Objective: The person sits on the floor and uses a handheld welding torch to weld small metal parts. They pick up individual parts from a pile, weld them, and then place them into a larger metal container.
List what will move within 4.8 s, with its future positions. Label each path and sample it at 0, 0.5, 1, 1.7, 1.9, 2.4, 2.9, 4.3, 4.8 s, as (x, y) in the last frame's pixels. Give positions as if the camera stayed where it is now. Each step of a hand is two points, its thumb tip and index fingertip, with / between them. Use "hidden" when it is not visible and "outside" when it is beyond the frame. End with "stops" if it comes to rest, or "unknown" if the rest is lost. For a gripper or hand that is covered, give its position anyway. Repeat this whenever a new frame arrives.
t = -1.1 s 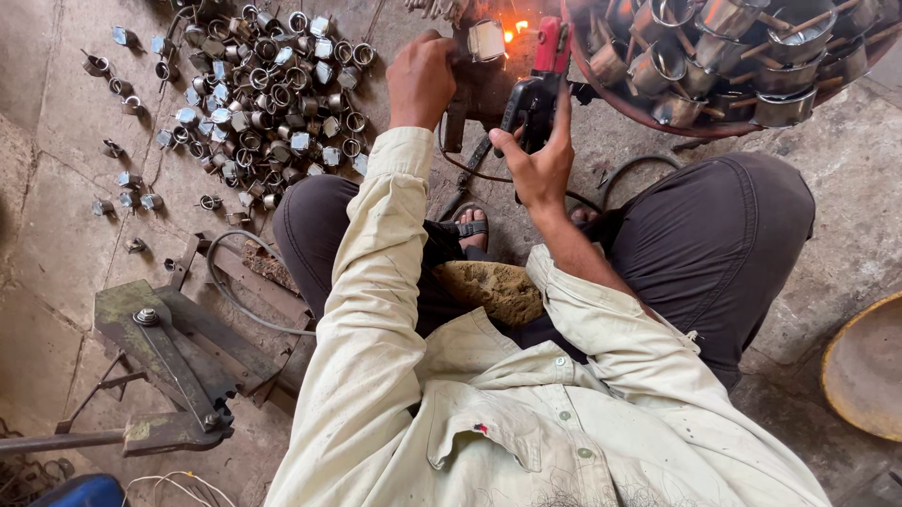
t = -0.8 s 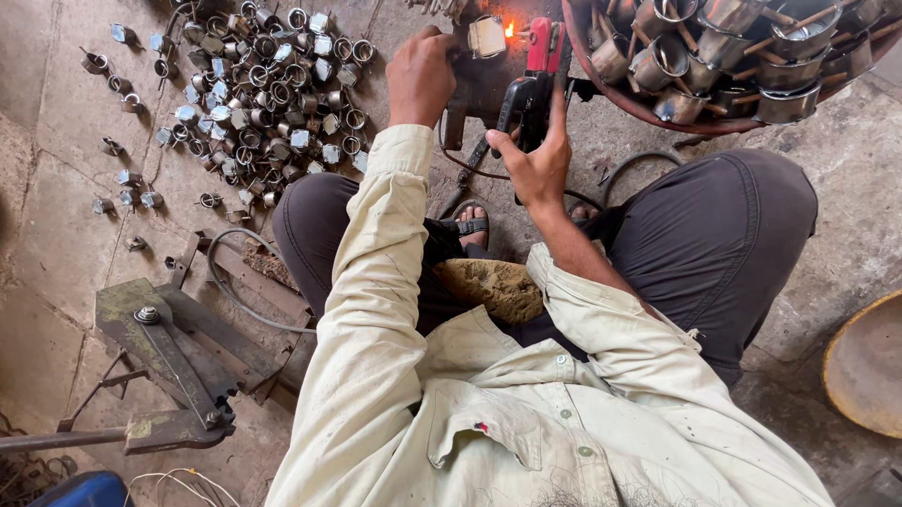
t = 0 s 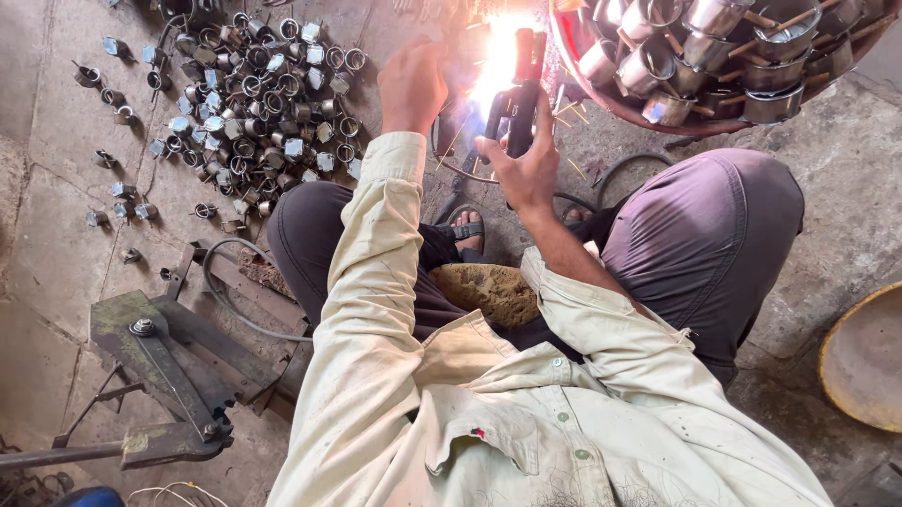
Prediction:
red and black welding electrode holder: (521, 96) (529, 91) (522, 94) (518, 89) (520, 88) (543, 90) (544, 96) (785, 99) (734, 88)
small metal cup part with tan cap: hidden hidden hidden hidden hidden hidden hidden outside (536, 33)
left hand: (438, 60)/(443, 57) (436, 62)/(446, 57) (429, 65)/(443, 51) (436, 64)/(450, 58) (437, 59)/(447, 49) (418, 67)/(432, 54) (437, 83)/(439, 70) outside (530, 42)/(504, 9)
right hand: (480, 141)/(538, 81) (487, 139)/(550, 81) (480, 136)/(538, 75) (478, 139)/(532, 78) (480, 137)/(530, 80) (496, 124)/(558, 78) (503, 122)/(565, 80) (757, 104)/(808, 74) (702, 95)/(755, 61)

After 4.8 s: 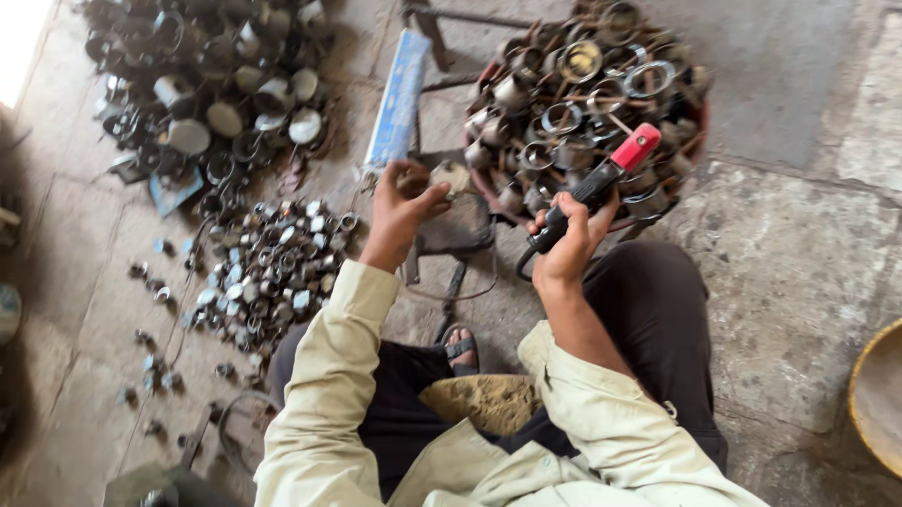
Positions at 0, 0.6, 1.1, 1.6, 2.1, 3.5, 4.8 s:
red and black welding electrode holder: (589, 190) (467, 235) (448, 233) (444, 222) stops
small metal cup part with tan cap: (448, 179) (415, 215) (417, 204) (415, 198) stops
left hand: (444, 185)/(424, 168) (400, 224)/(393, 221) (392, 217)/(395, 211) stops
right hand: (564, 199)/(601, 171) (443, 253)/(468, 226) (423, 265)/(460, 221) (419, 262)/(457, 213) (420, 256)/(459, 209) stops

